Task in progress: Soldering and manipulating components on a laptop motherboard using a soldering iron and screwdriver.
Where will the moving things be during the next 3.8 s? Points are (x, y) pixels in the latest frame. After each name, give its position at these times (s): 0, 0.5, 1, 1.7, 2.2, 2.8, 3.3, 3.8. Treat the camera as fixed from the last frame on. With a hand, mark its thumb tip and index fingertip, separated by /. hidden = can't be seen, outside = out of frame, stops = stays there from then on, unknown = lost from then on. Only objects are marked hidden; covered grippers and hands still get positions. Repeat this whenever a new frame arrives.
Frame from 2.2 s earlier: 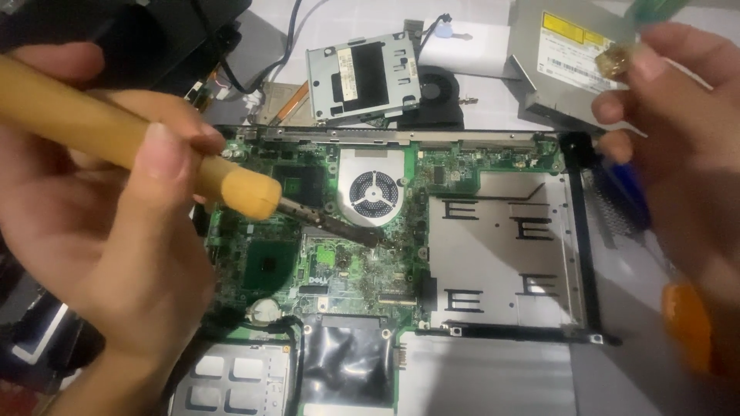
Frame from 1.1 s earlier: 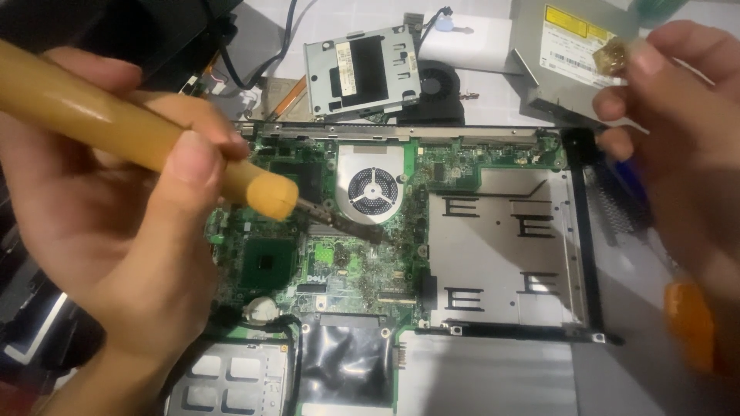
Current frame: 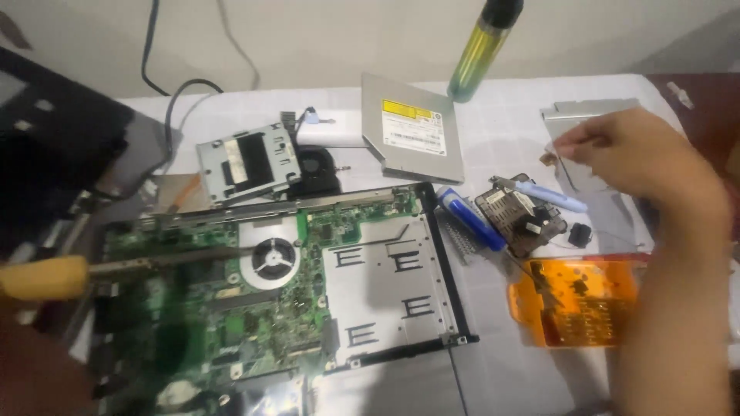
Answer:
wooden-handled soldering iron: (23, 281) outside outside outside outside outside outside outside
green spray bottle with black cap: (482, 49) (482, 55) (575, 113) (513, 233) (365, 273) (362, 266) (352, 277) (329, 280)
left hand: (50, 286)/(23, 319) outside unknown
right hand: (566, 150)/(558, 158) (472, 48)/(480, 34) (683, 33)/(567, 66) (525, 184)/(466, 225) (305, 286)/(385, 315) (306, 267)/(384, 302) (281, 287)/(356, 335) (266, 288)/(342, 327)

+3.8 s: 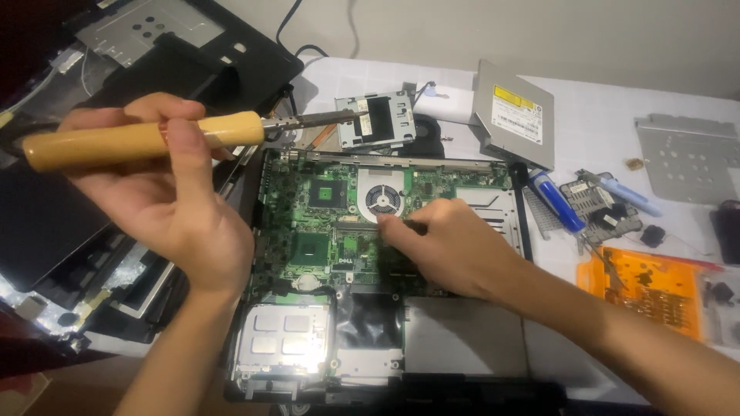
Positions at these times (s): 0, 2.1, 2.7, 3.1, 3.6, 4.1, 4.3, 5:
wooden-handled soldering iron: (210, 132) (282, 182) (291, 182) (293, 186) (287, 174) stops
green spray bottle with black cap: (417, 228) (596, 134) stops
blue-handled screwdriver: (577, 228) (577, 228) (574, 225) (563, 209) (511, 205) stops
left hand: (183, 122)/(108, 117) (261, 156)/(248, 133) (276, 155)/(253, 131) (284, 155)/(263, 135) (275, 146)/(259, 128) stops
right hand: (380, 218)/(435, 260) (371, 356)/(391, 328) (531, 210)/(552, 195) (551, 171)/(545, 153) (534, 174)/(526, 151) stops

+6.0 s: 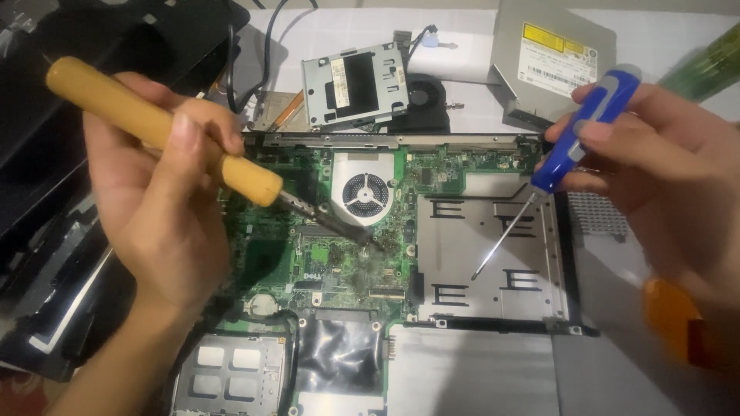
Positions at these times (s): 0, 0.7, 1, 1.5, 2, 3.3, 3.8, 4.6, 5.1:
wooden-handled soldering iron: (215, 163) (216, 161) (217, 159) (204, 159) (191, 157) (167, 162) stops
left hand: (191, 120)/(169, 100) (188, 118)/(165, 98) (190, 119)/(166, 95) (184, 117)/(165, 94) (166, 114)/(150, 88) (130, 111)/(112, 87) (139, 111)/(119, 88) (123, 107)/(105, 90) (133, 108)/(115, 91)
right hand: (579, 136)/(567, 107) (578, 137)/(568, 103) (578, 135)/(565, 101) (577, 137)/(567, 104) (578, 132)/(577, 100) (580, 136)/(582, 98) (576, 137)/(582, 96) (576, 138)/(582, 99) (575, 140)/(575, 98)

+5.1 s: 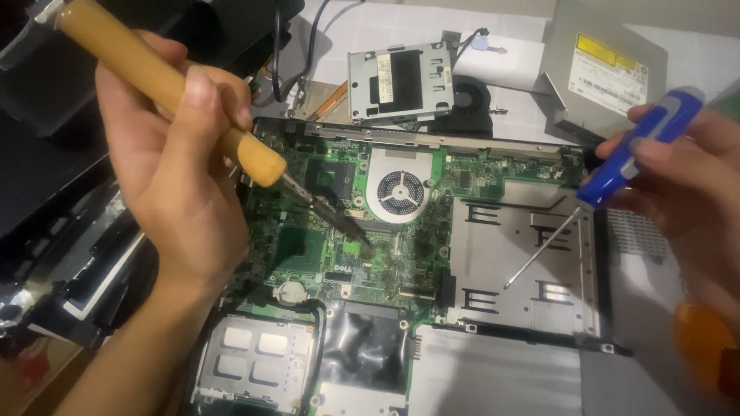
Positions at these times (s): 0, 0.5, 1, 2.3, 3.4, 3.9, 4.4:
left hand: (203, 80)/(184, 62) (195, 83)/(179, 61) (197, 82)/(176, 59) (194, 81)/(172, 53) (203, 86)/(185, 61) (215, 86)/(197, 64) (211, 84)/(194, 61)

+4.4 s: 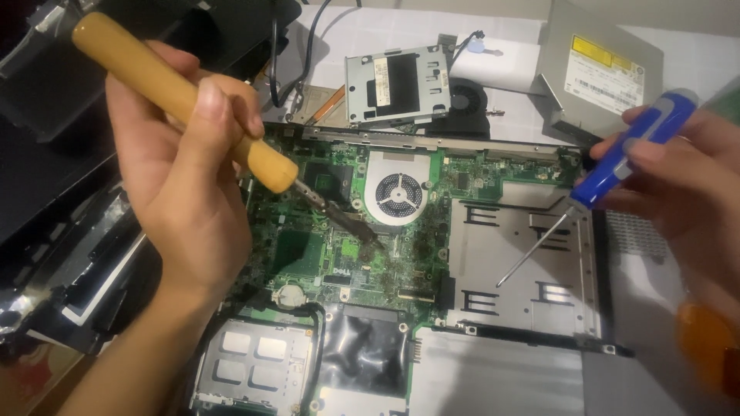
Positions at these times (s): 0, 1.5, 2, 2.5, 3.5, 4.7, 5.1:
wooden-handled soldering iron: (239, 143) (249, 146) (244, 145) (242, 145) (266, 156) (268, 148) (268, 146)
left hand: (211, 89)/(195, 68) (225, 93)/(210, 74) (217, 90)/(201, 73) (218, 93)/(195, 75) (259, 106)/(231, 89) (253, 101)/(226, 86) (255, 103)/(226, 85)

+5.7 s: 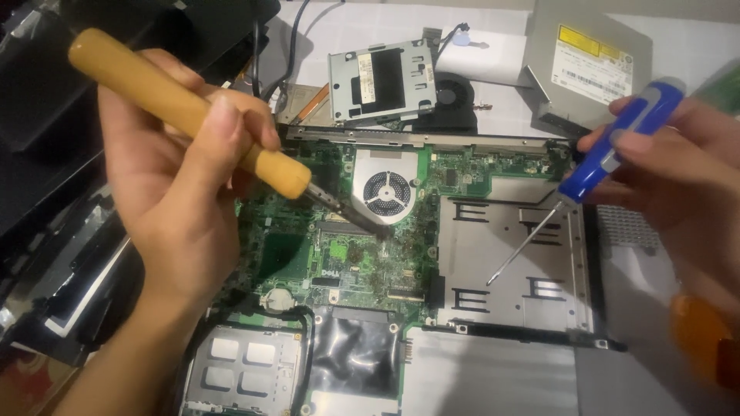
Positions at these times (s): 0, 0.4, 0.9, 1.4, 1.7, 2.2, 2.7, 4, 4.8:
right hand: (607, 142)/(604, 105) (609, 148)/(604, 114) (610, 148)/(601, 116) (603, 150)/(599, 113) (606, 147)/(598, 113) (605, 150)/(598, 114) (604, 148)/(598, 114) (606, 149)/(599, 119) (607, 150)/(599, 121)

